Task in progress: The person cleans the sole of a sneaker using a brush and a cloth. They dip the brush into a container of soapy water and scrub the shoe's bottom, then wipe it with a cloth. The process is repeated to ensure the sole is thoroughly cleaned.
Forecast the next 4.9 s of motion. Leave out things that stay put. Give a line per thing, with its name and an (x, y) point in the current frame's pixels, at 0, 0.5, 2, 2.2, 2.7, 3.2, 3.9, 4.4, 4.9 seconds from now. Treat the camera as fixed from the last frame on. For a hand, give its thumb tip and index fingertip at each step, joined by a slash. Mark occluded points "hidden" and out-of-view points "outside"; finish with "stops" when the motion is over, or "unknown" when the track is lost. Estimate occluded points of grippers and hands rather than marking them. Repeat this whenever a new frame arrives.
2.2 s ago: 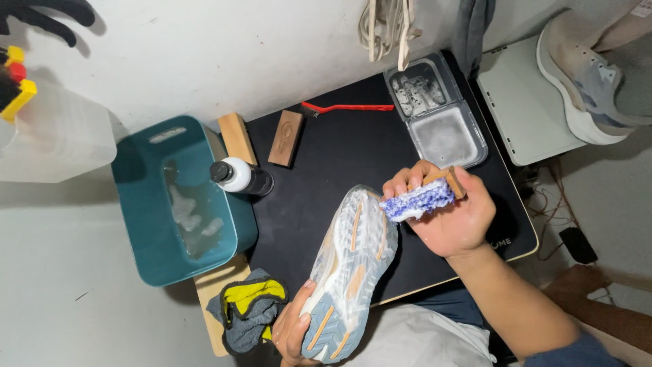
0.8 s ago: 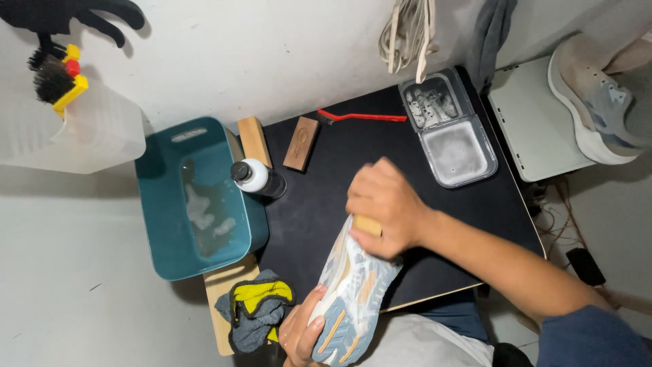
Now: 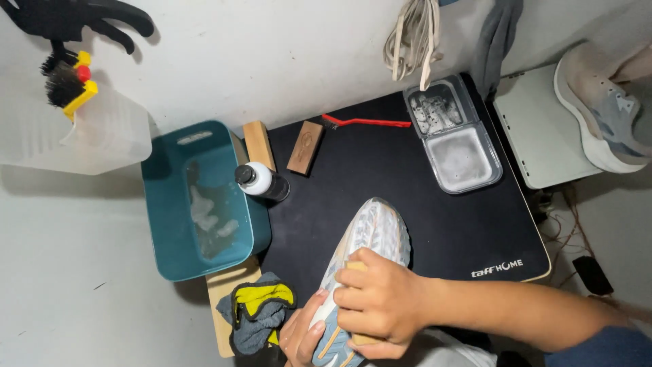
sneaker with soapy blue and orange sole: (362, 277) (354, 289) (357, 290) (363, 287) (364, 283) stops
wooden brush with blue bristles: (362, 304) (373, 228) (375, 220) (392, 203) (409, 222) (445, 215) (445, 224) stops
left hand: (335, 328)/(321, 319) (339, 336)/(316, 320) (339, 337)/(316, 319) (336, 347)/(319, 322) (333, 355)/(322, 321) (353, 325)/(321, 312) (341, 337)/(321, 307) (343, 333)/(320, 308) (346, 325)/(323, 307)
right hand: (346, 341)/(360, 319) (351, 238)/(367, 225) (354, 228)/(364, 217) (383, 189)/(388, 199) (416, 209)/(402, 218) (480, 201)/(445, 205) (477, 214)/(448, 216) (472, 222)/(449, 218) (473, 224)/(450, 220)

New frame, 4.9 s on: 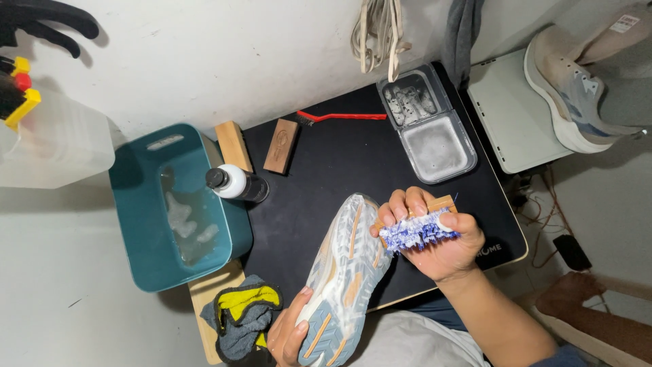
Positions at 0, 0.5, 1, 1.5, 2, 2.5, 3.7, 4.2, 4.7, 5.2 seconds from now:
sneaker with soapy blue and orange sole: (345, 281) (341, 282) (327, 312) (337, 302) (334, 295) (325, 293) (345, 274) stops
wooden brush with blue bristles: (418, 226) (409, 232) (391, 248) (391, 237) (372, 244) (341, 276) (384, 198) (379, 204) stops
left hand: (329, 329)/(303, 314) (327, 336)/(300, 320) outside/(283, 334) (341, 365)/(295, 331) (325, 356)/(298, 323) (310, 349)/(297, 321) (328, 356)/(299, 305) (331, 333)/(299, 304) (330, 340)/(300, 306) (333, 342)/(302, 307)
right hand: (442, 221)/(422, 218) (414, 246)/(401, 231) (380, 270)/(382, 240) (391, 248)/(391, 222) (368, 256)/(366, 233) (327, 305)/(333, 276) (380, 219)/(373, 190) (374, 222)/(368, 194) (372, 230)/(366, 199) (373, 228)/(367, 199)

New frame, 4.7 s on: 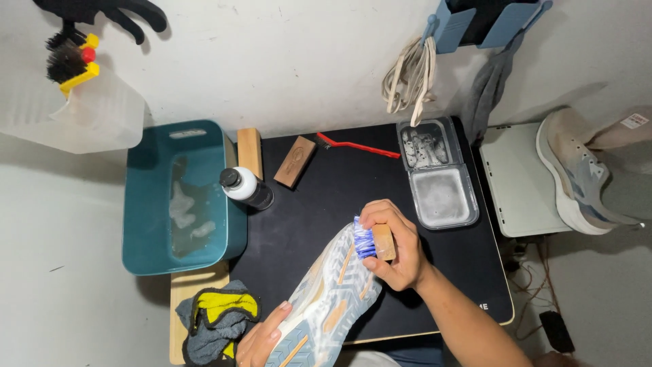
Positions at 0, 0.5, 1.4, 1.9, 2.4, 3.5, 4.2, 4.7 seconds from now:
wooden brush with blue bristles: (374, 240) (375, 238) (371, 232) (371, 231) (381, 226) (334, 313) (318, 323) (396, 225)
left hand: (300, 363)/(278, 321) (302, 366)/(280, 323) (296, 352)/(276, 324) (292, 345)/(275, 328) (300, 347)/(277, 323) (287, 356)/(277, 334) (284, 351)/(275, 330) (304, 346)/(276, 327)
right hand: (366, 261)/(366, 229) (367, 259)/(367, 230) (360, 252)/(367, 218) (365, 243)/(361, 222) (396, 229)/(376, 217) (314, 349)/(323, 318) (295, 361)/(314, 336) (419, 205)/(396, 219)

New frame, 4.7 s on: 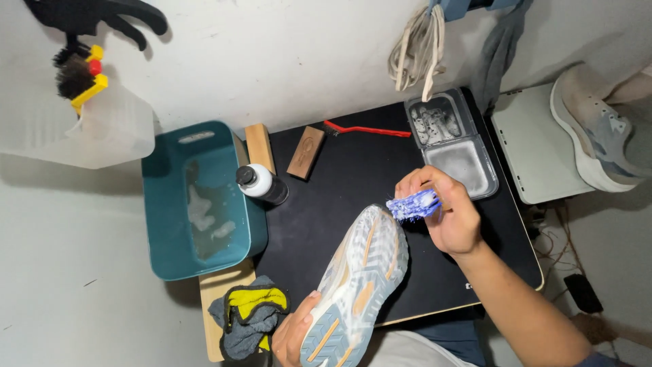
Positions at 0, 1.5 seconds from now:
wooden brush with blue bristles: (417, 204) (479, 281)
left hand: (338, 331)/(309, 315) outside/(297, 364)
right hand: (439, 181)/(416, 198) (237, 328)/(238, 324)

